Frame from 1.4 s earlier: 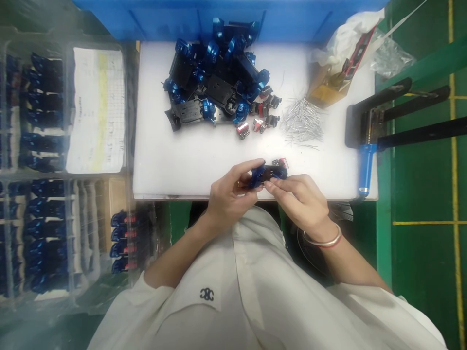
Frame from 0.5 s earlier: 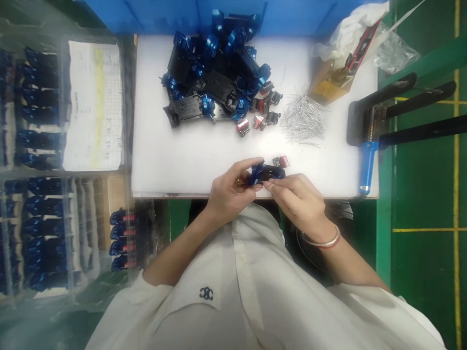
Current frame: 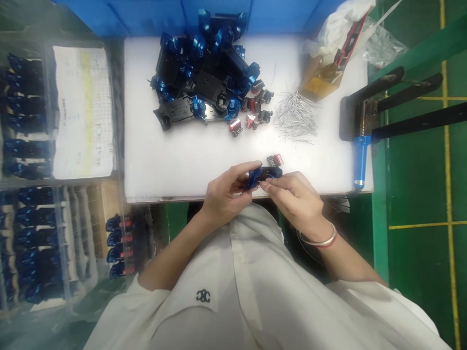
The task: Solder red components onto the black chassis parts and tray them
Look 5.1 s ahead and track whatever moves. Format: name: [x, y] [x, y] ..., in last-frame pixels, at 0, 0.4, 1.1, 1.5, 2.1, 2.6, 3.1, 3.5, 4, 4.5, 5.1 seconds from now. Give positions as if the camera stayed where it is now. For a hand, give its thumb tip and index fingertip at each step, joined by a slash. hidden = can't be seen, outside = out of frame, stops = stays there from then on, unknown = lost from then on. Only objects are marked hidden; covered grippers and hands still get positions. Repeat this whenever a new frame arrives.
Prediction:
black chassis with blue ends: [263, 175] [254, 170] [255, 186] [251, 193] [246, 191] [235, 164] [229, 147] stops
blue-handled soldering iron: [361, 146] [361, 146] [361, 146] [361, 146] [361, 146] [361, 146] [364, 145] [378, 172] [293, 178] [279, 177] [277, 177]
left hand: [249, 190]/[258, 165] [253, 181]/[245, 157] [251, 194]/[249, 174] [245, 200]/[251, 194] [241, 199]/[250, 196] [234, 166]/[232, 162] [225, 145]/[223, 143] [227, 144]/[227, 144] [226, 145]/[228, 147] stops
right hand: [267, 189]/[259, 188] [263, 187]/[257, 186] [270, 185]/[264, 193] [265, 190]/[263, 199] [254, 190]/[255, 188] [319, 159]/[306, 154] [358, 158]/[359, 157] [369, 185]/[365, 186] [298, 190]/[292, 180] [283, 188]/[279, 178] [280, 189]/[278, 177]

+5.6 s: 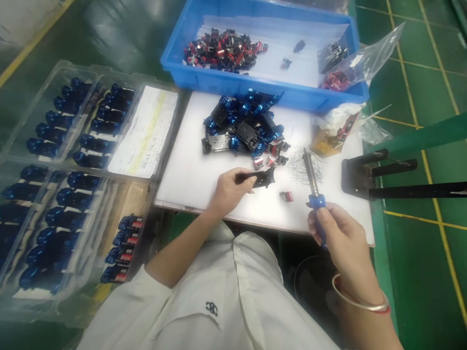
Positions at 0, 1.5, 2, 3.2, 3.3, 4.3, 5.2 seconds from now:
black chassis with blue ends: [255, 178] [248, 184] [250, 189] [275, 198] [275, 198] [266, 212] [264, 189]
blue-handled soldering iron: [317, 200] [306, 195] [301, 192] [304, 203] [305, 204] [286, 197] [297, 184]
left hand: [255, 179]/[257, 178] [244, 188]/[240, 172] [245, 192]/[243, 176] [273, 210]/[278, 189] [274, 211]/[280, 191] [273, 221]/[274, 209] [267, 188]/[259, 178]
right hand: [315, 207]/[309, 216] [296, 199]/[291, 196] [296, 202]/[288, 198] [281, 201]/[283, 200] [281, 201]/[283, 200] [269, 210]/[265, 210] [278, 189]/[280, 195]

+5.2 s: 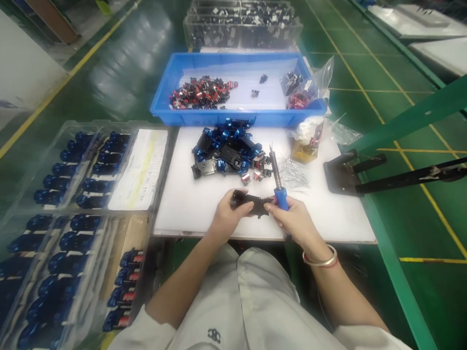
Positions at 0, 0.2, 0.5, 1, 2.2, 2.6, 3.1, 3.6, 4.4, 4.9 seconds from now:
black chassis with blue ends: [252, 204] [251, 204] [251, 199] [244, 190] [244, 190] [244, 190] [245, 190] [244, 191] [275, 215] [272, 200]
blue-handled soldering iron: [280, 194] [279, 193] [279, 190] [292, 223] [288, 226] [288, 221] [287, 221] [297, 220] [289, 191] [306, 191]
small red component: hidden hidden hidden hidden hidden hidden hidden hidden [275, 212] [276, 199]
left hand: [254, 203]/[247, 194] [252, 205]/[248, 193] [249, 199]/[247, 189] [243, 190]/[239, 181] [243, 192]/[240, 181] [244, 191]/[240, 181] [244, 191]/[241, 181] [244, 192]/[242, 181] [268, 220]/[281, 204] [270, 225]/[256, 187]
right hand: [263, 202]/[270, 207] [263, 202]/[271, 206] [268, 198]/[269, 199] [296, 229]/[292, 227] [292, 230]/[287, 229] [293, 227]/[287, 225] [292, 226]/[285, 225] [301, 225]/[297, 233] [281, 194]/[276, 197] [291, 195]/[288, 192]

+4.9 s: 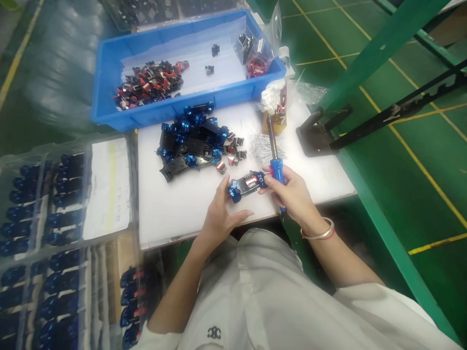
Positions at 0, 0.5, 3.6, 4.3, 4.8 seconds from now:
black chassis with blue ends: [247, 185] [243, 189] [130, 270] [127, 265] [127, 265]
blue-handled soldering iron: [277, 166] [270, 178] hidden [265, 182] [264, 183]
small red component: [251, 182] [246, 188] [134, 267] [132, 263] [132, 263]
left hand: [251, 210]/[229, 175] [242, 195]/[229, 183] [117, 273]/[119, 260] [170, 180]/[180, 165] [168, 181]/[174, 178]
right hand: [261, 175]/[263, 171] [256, 188]/[258, 181] unknown

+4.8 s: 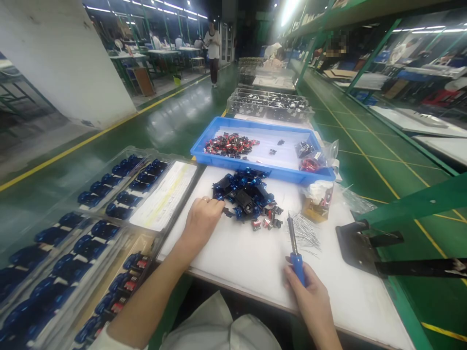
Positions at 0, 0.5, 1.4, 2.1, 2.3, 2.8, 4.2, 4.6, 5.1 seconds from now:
blue-handled soldering iron: [296, 261] [302, 259] [294, 250] [299, 250] [295, 254] [311, 261] [368, 263] [372, 277] [372, 277]
black chassis with blue ends: [221, 209] [247, 242] [252, 243] [265, 255] [263, 255] [259, 239] [256, 238] [257, 239] [261, 242]
left hand: [218, 210]/[222, 211] [245, 244]/[242, 233] [254, 239]/[250, 231] [268, 268]/[260, 240] [265, 261]/[259, 242] [259, 243]/[254, 227] [265, 245]/[257, 223] stops
right hand: [286, 264]/[285, 261] [289, 260]/[287, 258] [278, 249]/[278, 250] [285, 251]/[284, 250] [283, 254]/[281, 253] [302, 262]/[298, 264] [348, 264]/[343, 261] [320, 253]/[319, 257] [312, 263]/[306, 264]

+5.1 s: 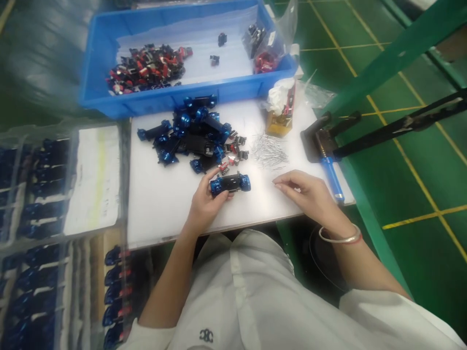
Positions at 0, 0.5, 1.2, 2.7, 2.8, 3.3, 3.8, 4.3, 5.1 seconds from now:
black chassis with blue ends: [230, 184] [229, 187] [229, 188] [236, 188] [237, 188] [233, 186] [243, 201] [250, 206] [252, 202]
left hand: [231, 190]/[220, 169] [228, 195]/[225, 169] [228, 197]/[226, 174] [230, 197]/[232, 176] [230, 197]/[232, 176] [231, 195]/[228, 174] [239, 206]/[236, 191] [250, 214]/[248, 205] [255, 207]/[253, 203]
right hand: [278, 184]/[274, 185] [244, 197]/[235, 198] [241, 198]/[229, 197] [247, 200]/[234, 200] [246, 200]/[233, 200] [241, 198]/[236, 197] [250, 200]/[247, 204] [257, 208]/[254, 208] [264, 200]/[262, 198]

